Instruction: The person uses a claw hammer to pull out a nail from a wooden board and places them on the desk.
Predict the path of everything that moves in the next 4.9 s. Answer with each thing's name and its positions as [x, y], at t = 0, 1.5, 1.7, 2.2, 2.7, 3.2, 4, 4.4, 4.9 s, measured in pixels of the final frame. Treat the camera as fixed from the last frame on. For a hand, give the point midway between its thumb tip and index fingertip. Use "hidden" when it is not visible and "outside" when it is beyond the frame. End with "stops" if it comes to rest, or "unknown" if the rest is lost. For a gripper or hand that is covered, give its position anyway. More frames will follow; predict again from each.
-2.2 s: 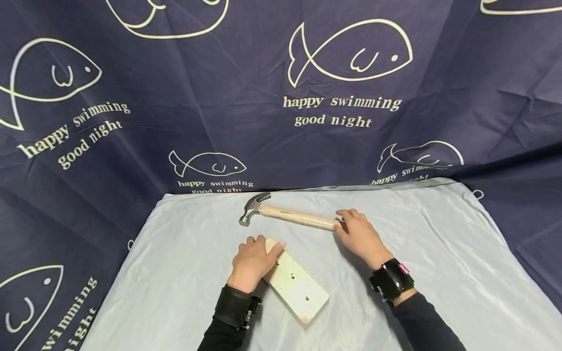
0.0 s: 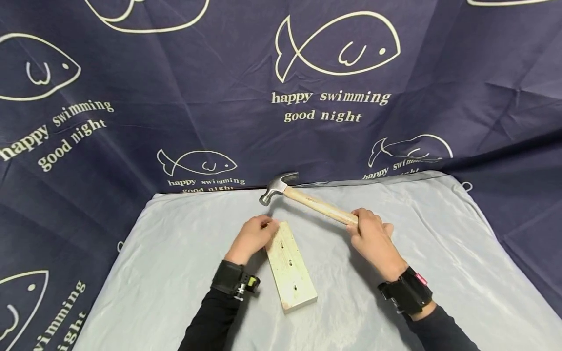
claw hammer with wooden handle: [316, 204] [309, 228] [308, 228] [318, 234] [321, 233] [318, 228] [323, 206] [334, 205] [351, 209]
left hand: [271, 221] [258, 214] [259, 219] [268, 232] [270, 236] [267, 234] [266, 225] [273, 221] [288, 228]
right hand: [347, 223] [349, 238] [350, 237] [360, 234] [362, 229] [358, 220] [384, 196] [349, 212] [351, 209]

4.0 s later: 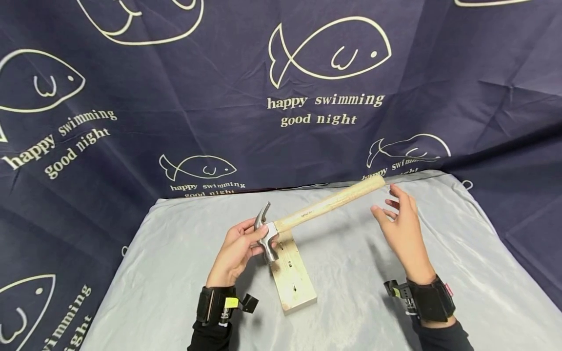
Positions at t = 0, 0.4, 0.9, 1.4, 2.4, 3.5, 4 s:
claw hammer with wooden handle: [320, 208] [330, 206] [346, 210] [353, 207] [363, 202] [305, 196] [277, 199]
left hand: [264, 227] [270, 223] [285, 230] [291, 230] [257, 228] [269, 235] [270, 234]
right hand: [380, 196] [345, 213] [347, 210] [351, 206] [356, 203] [301, 203] [276, 210]

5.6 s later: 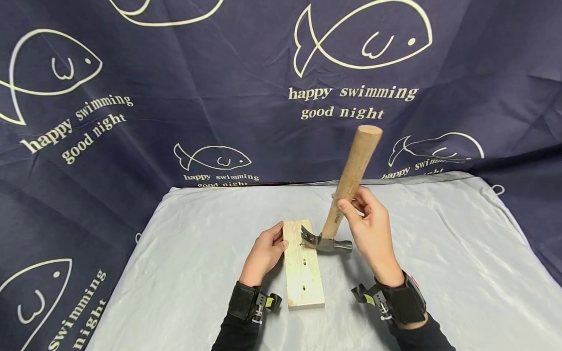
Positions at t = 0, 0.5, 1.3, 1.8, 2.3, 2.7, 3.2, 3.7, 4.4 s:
claw hammer with wooden handle: [348, 186] [365, 188] [384, 179] [378, 179] [371, 183] [370, 183] [375, 182] [370, 184] [368, 186]
small metal nail: [302, 241] [304, 240] [316, 236] [310, 233] [304, 231] [284, 223] [270, 239] [273, 257] [275, 260]
left hand: [281, 231] [282, 232] [301, 232] [313, 251] [306, 235] [287, 231] [267, 252] [267, 267] [270, 267]
right hand: [337, 195] [358, 194] [373, 189] [366, 192] [361, 195] [361, 195] [365, 194] [360, 196] [358, 198]

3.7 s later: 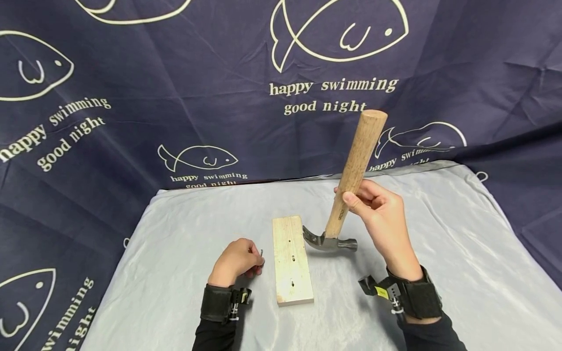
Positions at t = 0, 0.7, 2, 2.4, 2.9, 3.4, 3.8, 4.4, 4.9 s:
claw hammer with wooden handle: [351, 178] [349, 181] [335, 190] [329, 193] [300, 207] [278, 213] [262, 223] [250, 215] [319, 190]
left hand: [256, 265] [259, 266] [279, 226] [279, 236] [276, 238] [275, 238] [276, 244] [275, 241] [274, 236]
right hand: [342, 191] [341, 193] [329, 203] [324, 204] [298, 217] [284, 233] [265, 236] [254, 229] [309, 201]

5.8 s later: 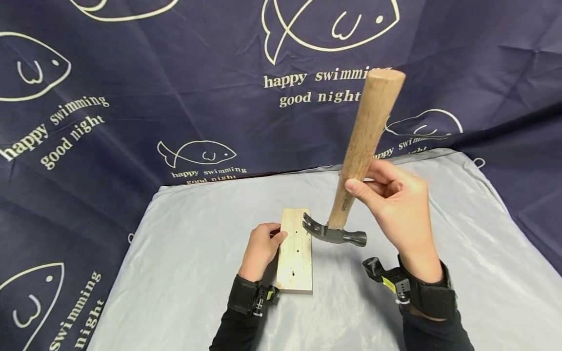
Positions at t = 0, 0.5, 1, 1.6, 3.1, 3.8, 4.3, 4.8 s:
claw hammer with wooden handle: [359, 156] [339, 167] [338, 171] [341, 168] [329, 179] [326, 183] [310, 190] [274, 216]
left hand: [282, 231] [296, 215] [304, 222] [302, 235] [242, 251] [285, 253] [282, 244] [284, 240]
right hand: [350, 176] [331, 184] [332, 184] [335, 182] [323, 191] [321, 194] [306, 202] [275, 225]

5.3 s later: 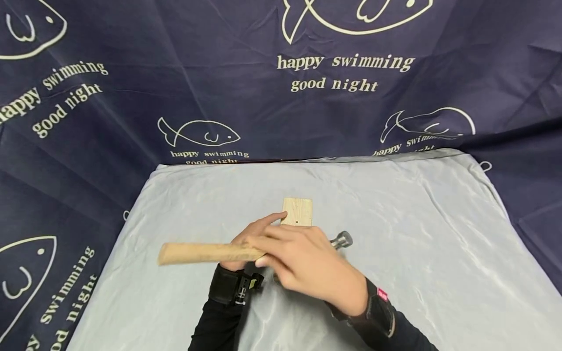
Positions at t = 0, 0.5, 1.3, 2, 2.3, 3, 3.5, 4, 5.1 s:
claw hammer with wooden handle: [246, 253] [263, 215] [298, 195] [408, 149] [419, 148] [410, 149] [391, 154] [381, 159] [385, 161]
pale wooden board: [296, 223] [293, 244] [300, 238] [305, 237] stops
small metal nail: [292, 266] [292, 266] [295, 259] [340, 208] [336, 205] [330, 216] [296, 207] [267, 200] [237, 236]
left hand: [282, 228] [282, 241] [289, 228] [293, 228] [293, 228] [302, 221] [321, 234] [276, 203] [234, 235]
right hand: [245, 257] [264, 228] [294, 202] [400, 155] [408, 154] [400, 162] [381, 169] [373, 170] [378, 173]

